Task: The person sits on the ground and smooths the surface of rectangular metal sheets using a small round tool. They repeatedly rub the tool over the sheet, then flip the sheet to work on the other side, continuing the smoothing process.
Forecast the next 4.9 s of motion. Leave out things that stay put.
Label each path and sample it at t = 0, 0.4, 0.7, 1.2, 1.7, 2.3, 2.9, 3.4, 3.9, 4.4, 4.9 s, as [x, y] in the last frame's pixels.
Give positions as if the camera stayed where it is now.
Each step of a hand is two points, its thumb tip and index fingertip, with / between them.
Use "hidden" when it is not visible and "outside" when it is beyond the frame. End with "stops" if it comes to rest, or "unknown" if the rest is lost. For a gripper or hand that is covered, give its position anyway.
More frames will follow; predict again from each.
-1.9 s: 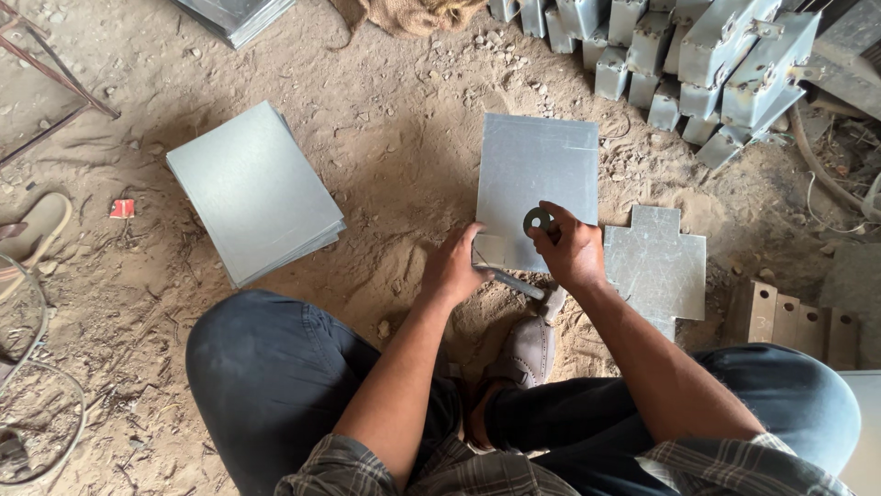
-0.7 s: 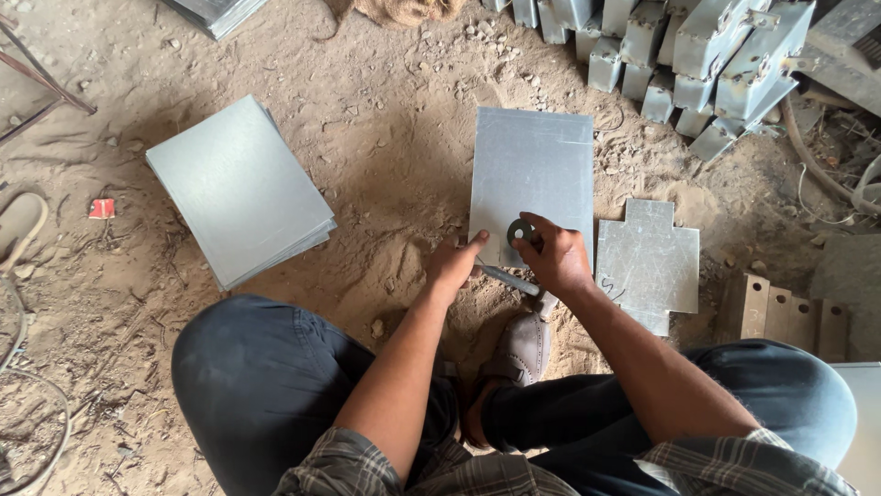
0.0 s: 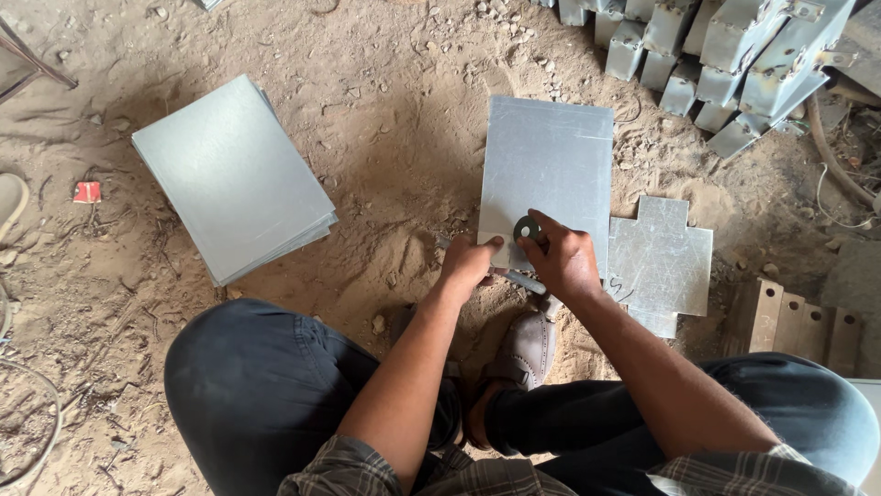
small dark round disc: [527, 231] [524, 236] [520, 310] [527, 233] [517, 291] [520, 224] [504, 220] [482, 222] [507, 225] [525, 230] [528, 288]
right hand: [524, 239]/[532, 212] [521, 245]/[526, 222] [515, 296]/[511, 290] [524, 242]/[531, 214] [523, 283]/[515, 277] [523, 228]/[521, 210] [510, 224]/[500, 205] [486, 221]/[469, 212] [511, 221]/[498, 214] [519, 231]/[529, 213] [525, 299]/[523, 286]

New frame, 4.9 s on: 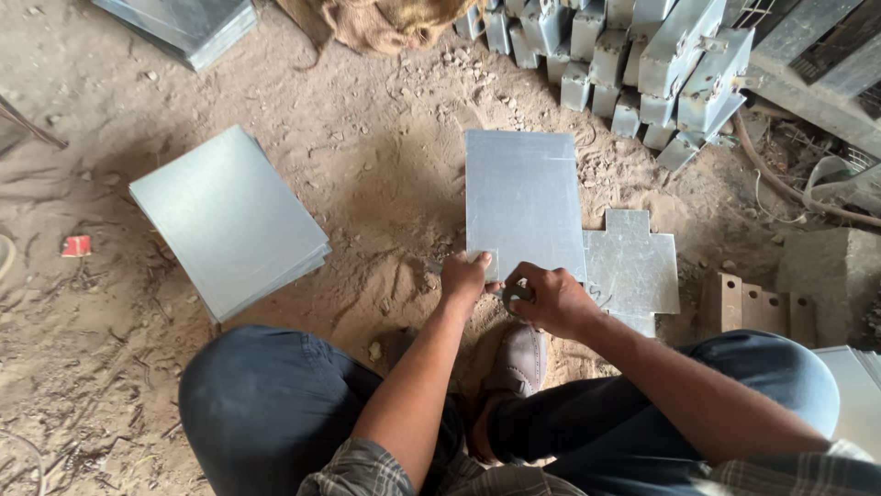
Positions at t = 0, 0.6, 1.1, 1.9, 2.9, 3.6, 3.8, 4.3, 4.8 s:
rectangular metal sheet: [524, 207] [511, 208] stops
small dark round disc: [518, 296] [525, 306] [523, 305] [521, 309] [526, 310] [541, 341] [543, 341] [533, 287] [529, 266]
left hand: [487, 253]/[487, 256] [493, 270]/[479, 266] [489, 261]/[465, 262] [493, 270]/[476, 257] stops
right hand: [515, 307]/[512, 295] [525, 317]/[511, 290] [526, 317]/[512, 292] [524, 323]/[511, 293] [532, 323]/[516, 298] [557, 344]/[514, 279] [560, 342]/[513, 278] [533, 292]/[520, 220] [525, 276]/[515, 206]

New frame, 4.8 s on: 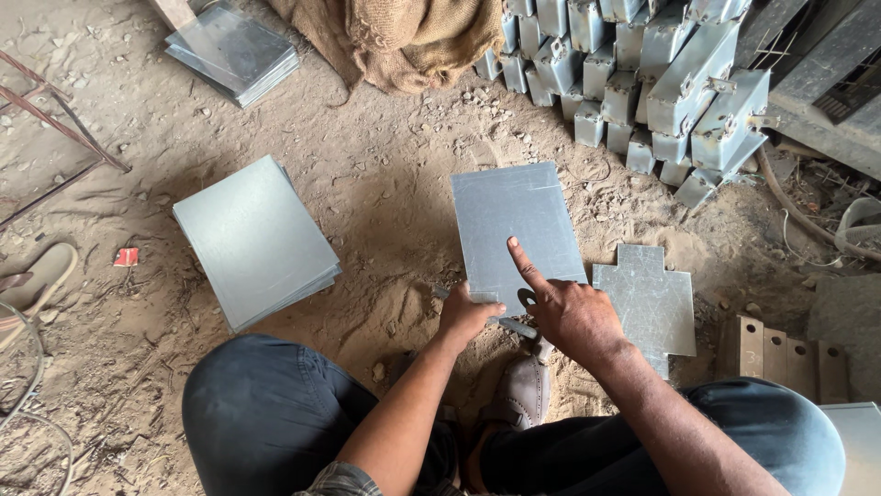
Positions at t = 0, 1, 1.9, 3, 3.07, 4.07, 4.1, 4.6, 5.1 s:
rectangular metal sheet: [518, 238] [518, 237] [518, 237] [524, 241] [527, 242] [531, 249] [532, 249] [525, 236] [525, 236]
small dark round disc: [529, 299] hidden hidden [541, 337] [543, 335] hidden hidden hidden hidden
small square metal piece: [485, 300] [486, 299] [485, 299] [503, 310] [509, 314] [459, 216] [460, 218] [455, 280] [451, 282]
left hand: [503, 308]/[486, 290] [504, 306]/[485, 289] [502, 306]/[485, 289] [520, 314]/[504, 303] [527, 326]/[513, 315] [465, 212]/[449, 201] [467, 216]/[452, 203] [459, 275]/[455, 277] [453, 281]/[443, 274]
right hand: [525, 308]/[516, 241] [545, 356]/[507, 317] [541, 356]/[506, 315] [555, 341]/[538, 335] [558, 340]/[542, 334] [577, 327]/[585, 332] [578, 326]/[585, 332] [579, 299]/[594, 258] [579, 281]/[616, 246]

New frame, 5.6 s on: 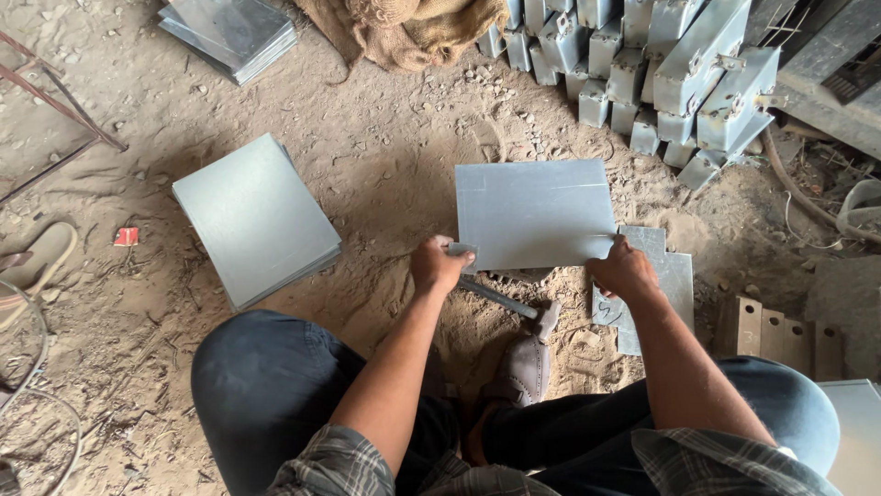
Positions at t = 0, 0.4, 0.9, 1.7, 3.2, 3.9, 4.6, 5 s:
small dark round disc: hidden hidden hidden [487, 331] [540, 272] [541, 271] [558, 228] [551, 231]
small square metal piece: [461, 256] [471, 276] stops
left hand: [468, 254]/[452, 246] [471, 269]/[460, 272] [474, 271]/[454, 264] [471, 263]/[454, 254] [468, 297]/[460, 250] [462, 286]/[462, 256] stops
right hand: [592, 263]/[618, 239] [610, 271]/[615, 287] [585, 257]/[583, 246] [487, 336]/[467, 290] [539, 280]/[530, 278] [540, 278]/[531, 277] [572, 214]/[551, 222] [558, 221]/[550, 221]

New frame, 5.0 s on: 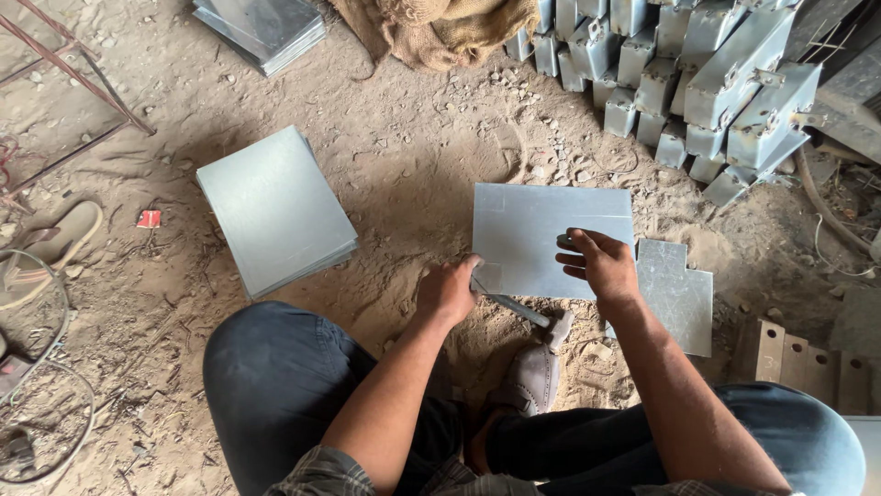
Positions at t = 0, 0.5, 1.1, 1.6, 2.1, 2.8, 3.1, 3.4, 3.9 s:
left hand: [471, 295]/[476, 261] [472, 294]/[474, 262] [465, 263]/[464, 260] [478, 275]/[471, 273] [476, 276]/[471, 274] [473, 275]/[471, 271] [476, 277]/[472, 273] [478, 276]/[474, 272] [474, 266]/[473, 265]

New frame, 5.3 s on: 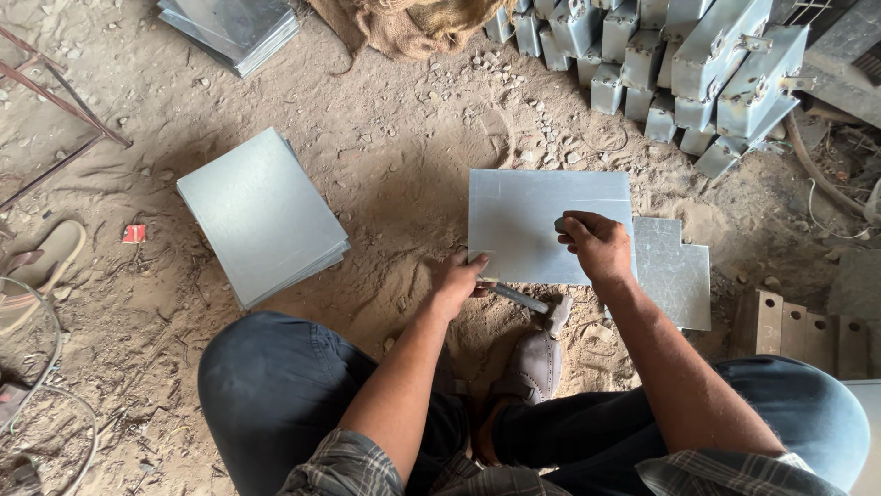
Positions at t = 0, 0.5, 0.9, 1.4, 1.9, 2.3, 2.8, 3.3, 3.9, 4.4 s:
rectangular metal sheet: [551, 227] [550, 227] [550, 227] [550, 226] [553, 229] [552, 229] [552, 224] [545, 226] [537, 241] [552, 232]
small dark round disc: [563, 225] [562, 225] [561, 227] [550, 240] [521, 259] [513, 252] [514, 252] [517, 259] [488, 233] [547, 249]
small square metal piece: [482, 266] [482, 266] [483, 266] [483, 266] [489, 268] [489, 268] [490, 265] [484, 267] [478, 284] [483, 271]
right hand: [568, 220]/[563, 215] [567, 221]/[561, 216] [569, 219]/[563, 217] [553, 234]/[549, 231] [521, 268]/[522, 242] [512, 262]/[518, 231] [510, 267]/[516, 237] [505, 270]/[513, 238] [498, 230]/[491, 230] [546, 253]/[550, 234]

